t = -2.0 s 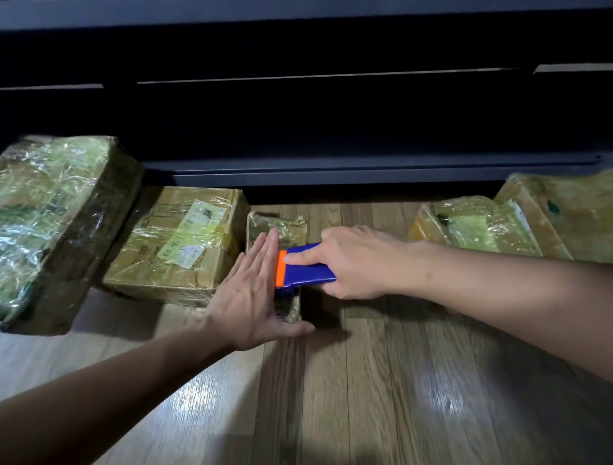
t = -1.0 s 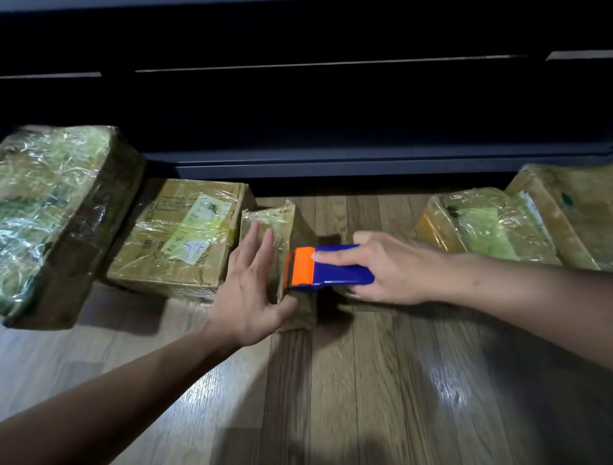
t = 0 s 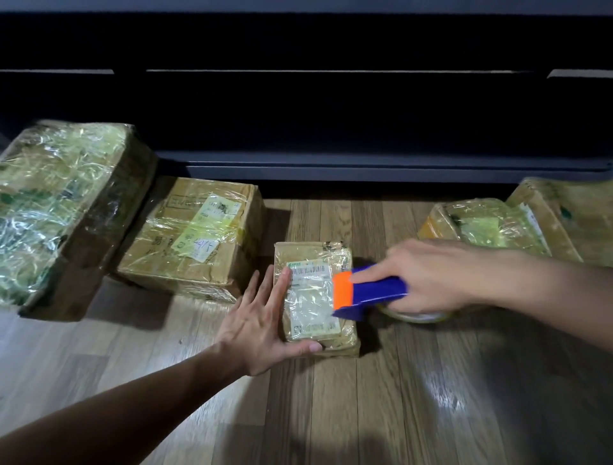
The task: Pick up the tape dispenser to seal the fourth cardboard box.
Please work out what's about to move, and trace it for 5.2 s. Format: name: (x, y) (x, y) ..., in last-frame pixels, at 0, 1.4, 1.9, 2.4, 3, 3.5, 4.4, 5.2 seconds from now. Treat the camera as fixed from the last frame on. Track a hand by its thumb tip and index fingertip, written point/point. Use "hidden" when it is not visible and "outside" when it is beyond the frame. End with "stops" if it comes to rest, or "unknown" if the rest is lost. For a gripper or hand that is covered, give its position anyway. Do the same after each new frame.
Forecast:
blue and orange tape dispenser: (383, 290) (321, 284) (386, 285) (365, 285) (410, 287) (338, 282) (439, 294) (356, 273)
small taped cardboard box with barcode label: (314, 297) (332, 297) (357, 296) (352, 293) (332, 283) (320, 285) (338, 293) (328, 284)
left hand: (319, 347)/(282, 262) (334, 308)/(309, 264) (357, 311)/(310, 254) (352, 337)/(345, 239) (332, 325)/(311, 241) (310, 323)/(292, 240) (323, 347)/(318, 248) (320, 330)/(298, 273)
right hand: (381, 295)/(338, 274) (334, 279)/(308, 267) (382, 288)/(341, 253) (369, 285)/(325, 261) (407, 307)/(378, 259) (345, 284)/(305, 253) (437, 313)/(400, 273) (358, 279)/(315, 254)

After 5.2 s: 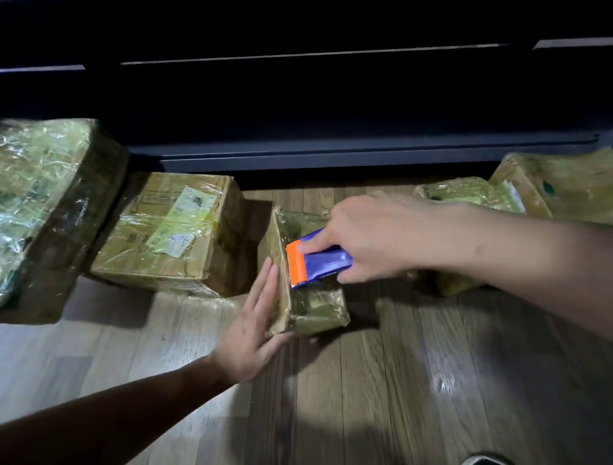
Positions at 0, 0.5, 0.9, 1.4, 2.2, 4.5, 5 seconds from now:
blue and orange tape dispenser: (326, 260) (282, 271) (297, 268) (367, 271) (279, 296) hidden hidden
small taped cardboard box with barcode label: (305, 273) (280, 279) (283, 280) (292, 274) (294, 302) hidden hidden
left hand: (297, 320)/(275, 263) (279, 333)/(237, 271) (302, 318)/(284, 227) (317, 320)/(283, 230) (286, 330)/(278, 288) unknown
right hand: (328, 266)/(283, 243) (290, 270)/(261, 251) (297, 276)/(255, 251) (361, 286)/(331, 250) (294, 290)/(276, 274) unknown

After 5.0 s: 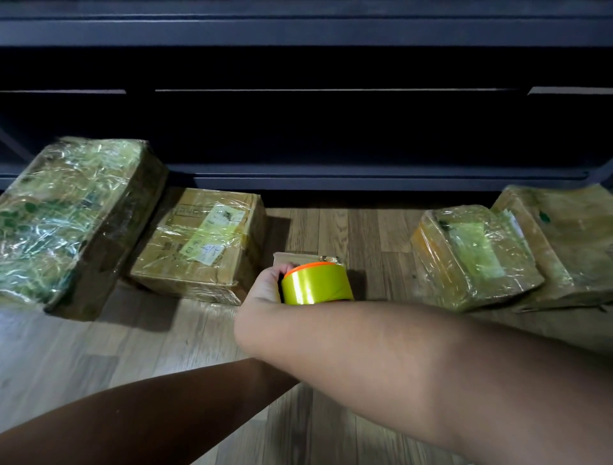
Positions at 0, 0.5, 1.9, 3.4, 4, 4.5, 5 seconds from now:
blue and orange tape dispenser: hidden (395, 318) (439, 320) (333, 270) (287, 304) (298, 299) (322, 291)
small taped cardboard box with barcode label: hidden (303, 304) (315, 283) (338, 287) (324, 274) (335, 259) (338, 259)

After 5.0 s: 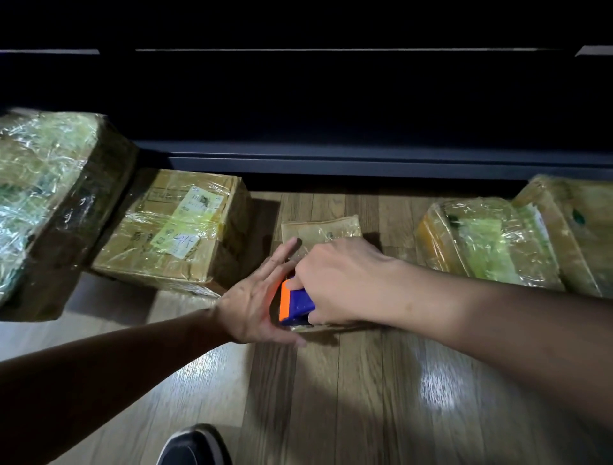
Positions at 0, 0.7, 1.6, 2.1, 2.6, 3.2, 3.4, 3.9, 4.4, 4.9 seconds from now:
blue and orange tape dispenser: (300, 303) (309, 293) (310, 294) (309, 294) (309, 295) (312, 291) (316, 291) (371, 272) (356, 278) (347, 280)
small taped cardboard box with barcode label: (323, 264) (331, 264) (334, 268) (332, 269) (332, 266) (334, 256) (335, 260) (312, 265) (337, 268) (337, 268)
left hand: (306, 343)/(303, 248) (319, 327)/(284, 257) (311, 321)/(296, 290) (325, 318)/(306, 287) (325, 320)/(284, 248) (326, 324)/(291, 238) (324, 322)/(303, 243) (298, 315)/(277, 243) (292, 283)/(297, 266) (290, 289)/(306, 294)
right hand: (305, 306)/(303, 285) (312, 295)/(304, 275) (312, 302)/(299, 270) (308, 304)/(299, 267) (311, 302)/(301, 273) (315, 299)/(300, 270) (316, 297)/(301, 269) (364, 295)/(330, 245) (355, 301)/(318, 256) (342, 302)/(311, 254)

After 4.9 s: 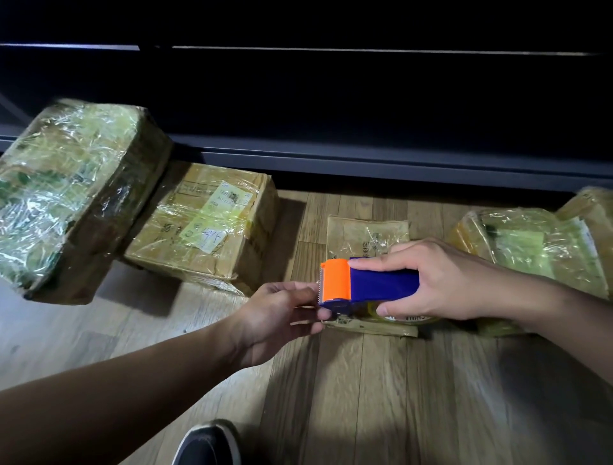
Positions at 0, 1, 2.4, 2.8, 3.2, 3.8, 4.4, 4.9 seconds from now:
blue and orange tape dispenser: (381, 286) (402, 280) (409, 298) (404, 297) (434, 298) (453, 310) (471, 305) (422, 295)
small taped cardboard box with barcode label: (370, 272) (370, 272) (381, 276) (376, 275) (371, 278) (376, 278) (359, 267) (338, 256)
left hand: (317, 291)/(333, 298) (303, 285)/(301, 293) (383, 354)/(366, 252) (363, 331)/(363, 250) (343, 328)/(354, 255) (378, 335)/(379, 264) (372, 321)/(374, 269) (335, 312)/(336, 260)
right hand: (375, 309)/(344, 257) (397, 308)/(361, 258) (397, 314)/(363, 265) (396, 308)/(358, 269) (428, 313)/(385, 276) (449, 322)/(403, 288) (469, 320)/(417, 282) (424, 305)/(376, 266)

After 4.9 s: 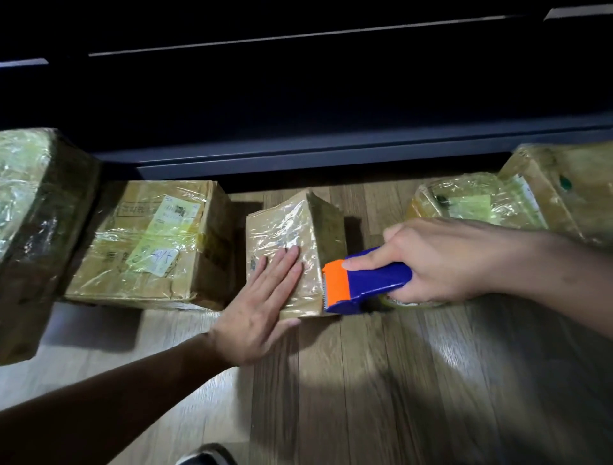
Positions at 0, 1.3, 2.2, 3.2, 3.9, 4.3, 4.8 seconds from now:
blue and orange tape dispenser: (381, 280) (304, 286) (348, 273) (325, 298) (390, 286) (368, 290) (279, 290)
small taped cardboard box with barcode label: (294, 255) (269, 252) (268, 253) (292, 270) (296, 269) (280, 266) (256, 265)
left hand: (303, 311)/(296, 258) (300, 317)/(285, 252) (323, 311)/(306, 258) (295, 328)/(286, 255) (366, 334)/(351, 251) (346, 323)/(325, 279) (275, 328)/(258, 256)
right hand: (385, 289)/(332, 260) (311, 297)/(254, 273) (348, 276)/(295, 252) (337, 295)/(290, 285) (383, 294)/(349, 267) (362, 294)/(325, 265) (285, 282)/(246, 268)

